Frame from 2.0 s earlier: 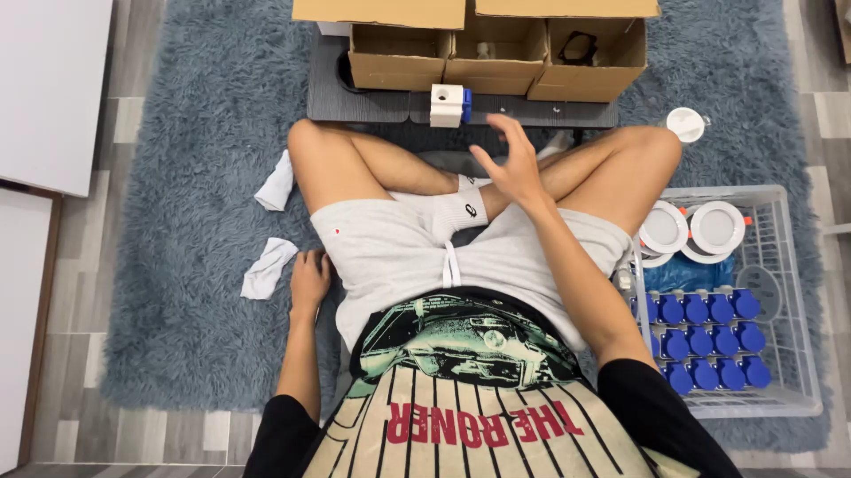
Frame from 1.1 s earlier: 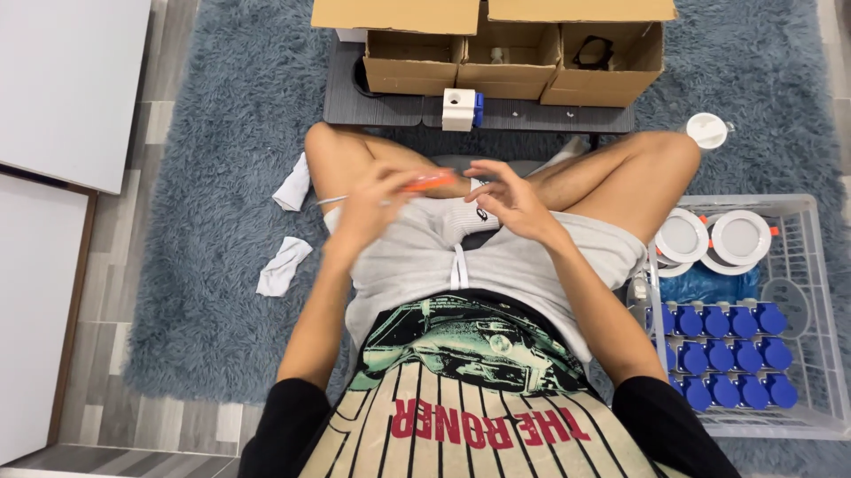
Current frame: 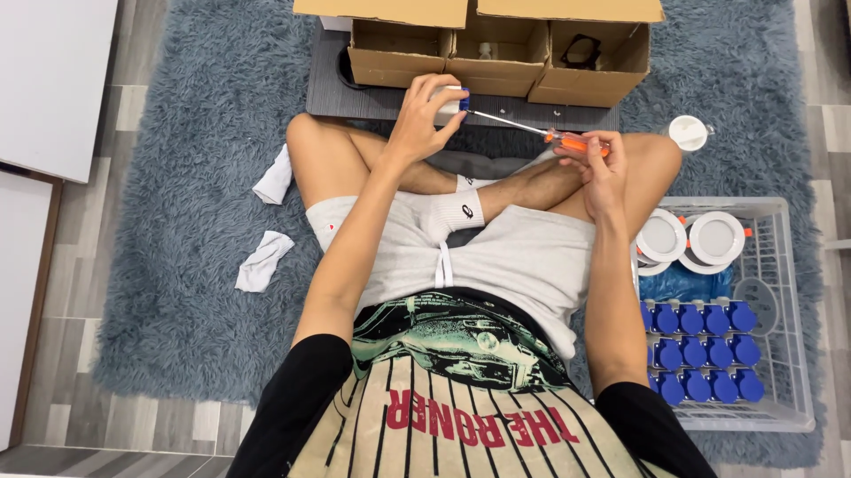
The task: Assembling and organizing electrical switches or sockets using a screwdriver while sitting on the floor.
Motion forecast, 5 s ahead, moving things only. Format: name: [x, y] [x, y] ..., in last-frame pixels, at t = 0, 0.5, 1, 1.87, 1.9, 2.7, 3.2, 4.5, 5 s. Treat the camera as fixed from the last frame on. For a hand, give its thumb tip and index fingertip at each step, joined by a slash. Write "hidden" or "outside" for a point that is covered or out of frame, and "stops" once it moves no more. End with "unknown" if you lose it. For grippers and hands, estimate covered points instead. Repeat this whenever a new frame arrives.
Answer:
right hand: [594, 139]/[587, 136] [595, 134]/[588, 132] [593, 131]/[585, 130] [565, 145]/[573, 135] [565, 146]/[572, 136] [575, 126]/[555, 130] [562, 139]/[563, 124] [570, 129]/[566, 126] [573, 129]/[567, 132]

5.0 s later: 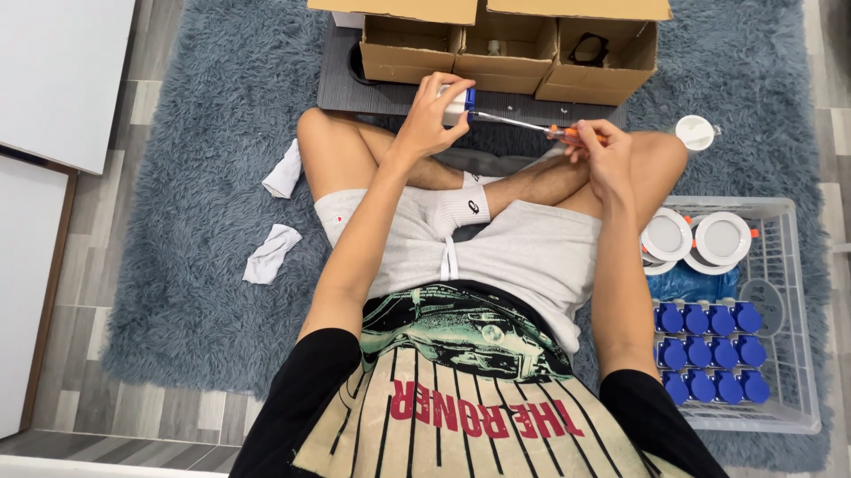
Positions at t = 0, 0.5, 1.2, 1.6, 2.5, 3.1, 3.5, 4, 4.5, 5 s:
orange-handled screwdriver: [539, 127] [538, 128] [542, 126] [541, 126] [549, 118] [551, 116] [548, 115] [546, 117] [543, 125] [538, 128]
right hand: [581, 123]/[575, 126] [581, 120]/[569, 135] [582, 121]/[576, 124] [582, 117]/[567, 127] [593, 124]/[591, 119] [598, 124]/[597, 118] [595, 124]/[592, 116] [597, 123]/[591, 118] [588, 125]/[583, 122] [583, 129]/[578, 128]

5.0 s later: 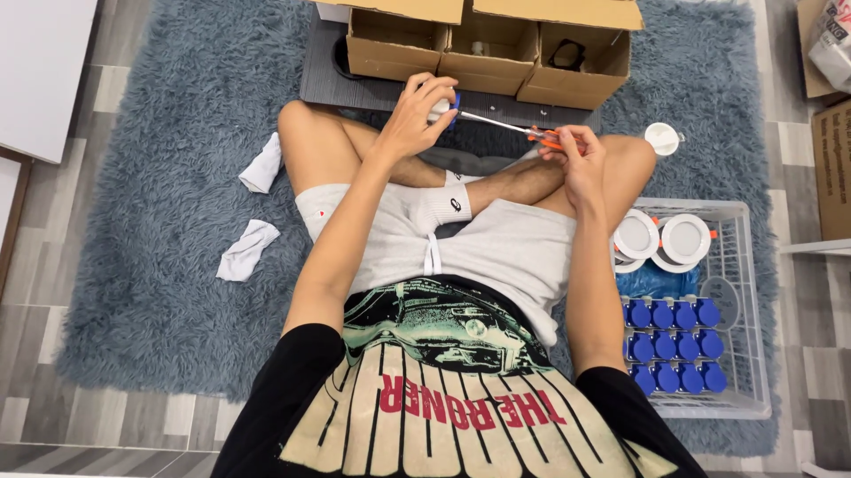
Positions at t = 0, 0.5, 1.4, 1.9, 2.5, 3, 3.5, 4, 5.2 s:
right hand: [564, 133]/[559, 132] [564, 132]/[559, 132] [548, 140]/[552, 130] [557, 127]/[552, 129] [553, 132]/[553, 128] [558, 130]/[552, 130] [558, 128]/[543, 138] [561, 128]/[544, 137] [552, 135]/[544, 133]

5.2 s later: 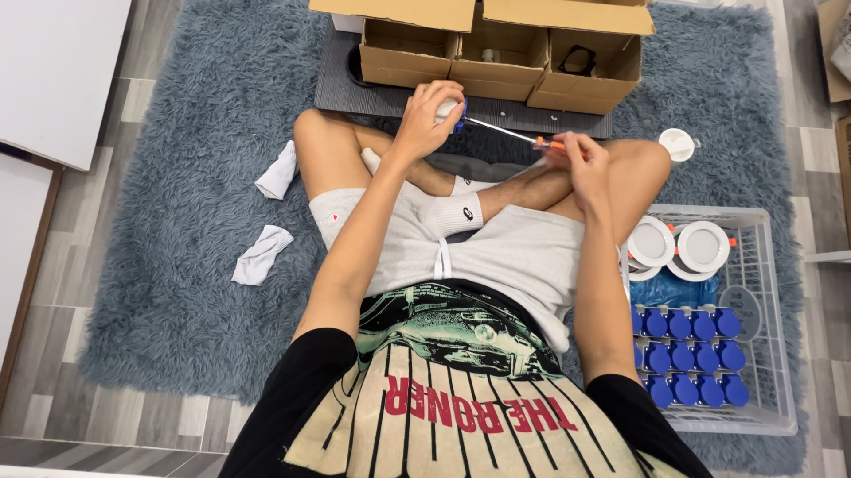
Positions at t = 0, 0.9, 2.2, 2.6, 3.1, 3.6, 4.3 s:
orange-handled screwdriver: [529, 139] [530, 138] [551, 129] [545, 128] [540, 127] [536, 134] [532, 132]
left hand: [461, 109]/[462, 105] [458, 120]/[461, 104] [431, 45]/[427, 44] [460, 107]/[452, 80] [461, 119]/[460, 81] [463, 117]/[461, 102] [462, 118]/[464, 111]
right hand: [565, 138]/[557, 136] [562, 145]/[569, 131] [590, 136]/[582, 134] [579, 144]/[580, 133] [587, 136]/[581, 131] [583, 138]/[578, 133] [562, 141]/[565, 130]

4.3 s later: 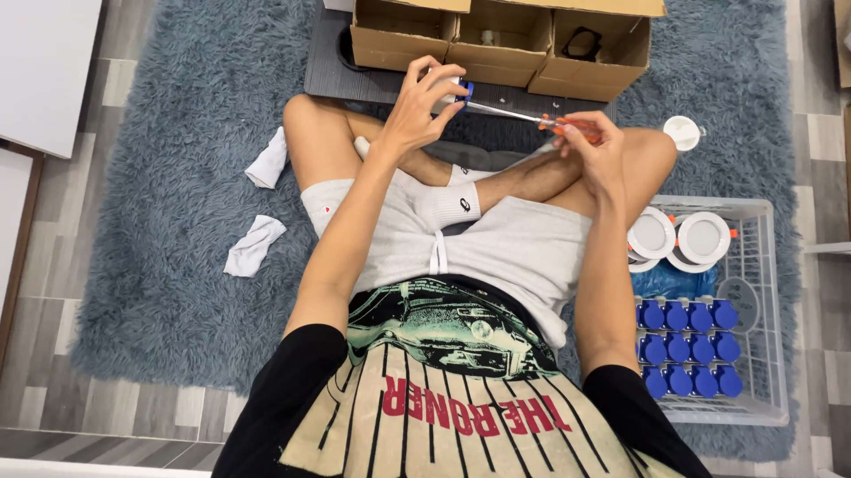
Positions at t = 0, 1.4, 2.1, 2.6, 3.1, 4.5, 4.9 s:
left hand: [461, 105]/[464, 97] [457, 106]/[461, 99] [465, 99]/[467, 84] [463, 78]/[463, 74] [435, 54]/[430, 51] [462, 111]/[463, 99] [462, 111]/[463, 100]
right hand: [566, 129]/[569, 118] [566, 127]/[562, 123] [578, 124]/[572, 126] [584, 123]/[579, 125] [587, 123]/[579, 123] [581, 128]/[577, 127] [574, 125]/[567, 132]

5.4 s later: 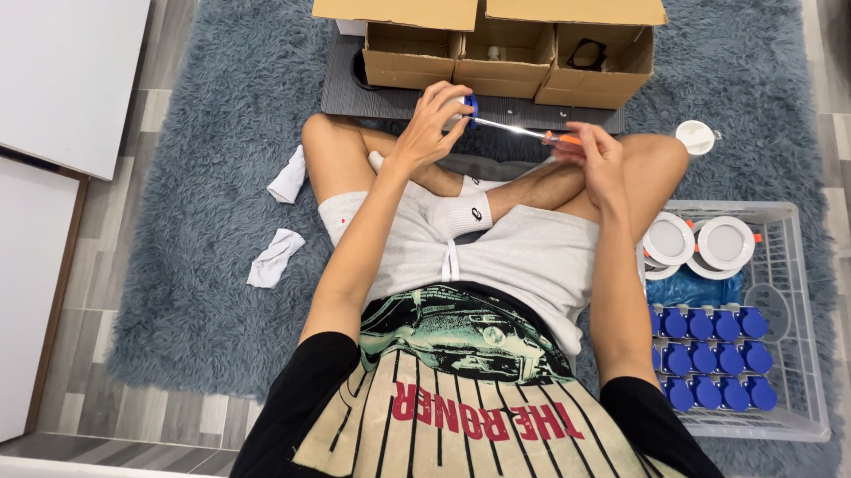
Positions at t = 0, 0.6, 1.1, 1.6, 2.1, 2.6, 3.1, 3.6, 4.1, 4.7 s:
orange-handled screwdriver: [536, 134] [534, 135] [535, 135] [539, 135] [539, 137] [539, 138] [540, 139] [541, 137] [534, 179] [503, 216]
left hand: [466, 122]/[471, 114] [461, 123]/[467, 116] [461, 123]/[466, 115] [462, 123]/[466, 115] [463, 125]/[470, 117] [463, 125]/[470, 117] [466, 124]/[470, 116] [466, 113]/[469, 111] [431, 65]/[431, 62] [459, 112]/[463, 94]
right hand: [581, 130]/[568, 128] [573, 132]/[563, 133] [569, 135]/[564, 132] [567, 141]/[569, 131] [566, 139]/[572, 128] [567, 137]/[572, 127] [573, 134]/[569, 136] [577, 135]/[574, 135] [547, 171]/[543, 172] [523, 212]/[519, 204]

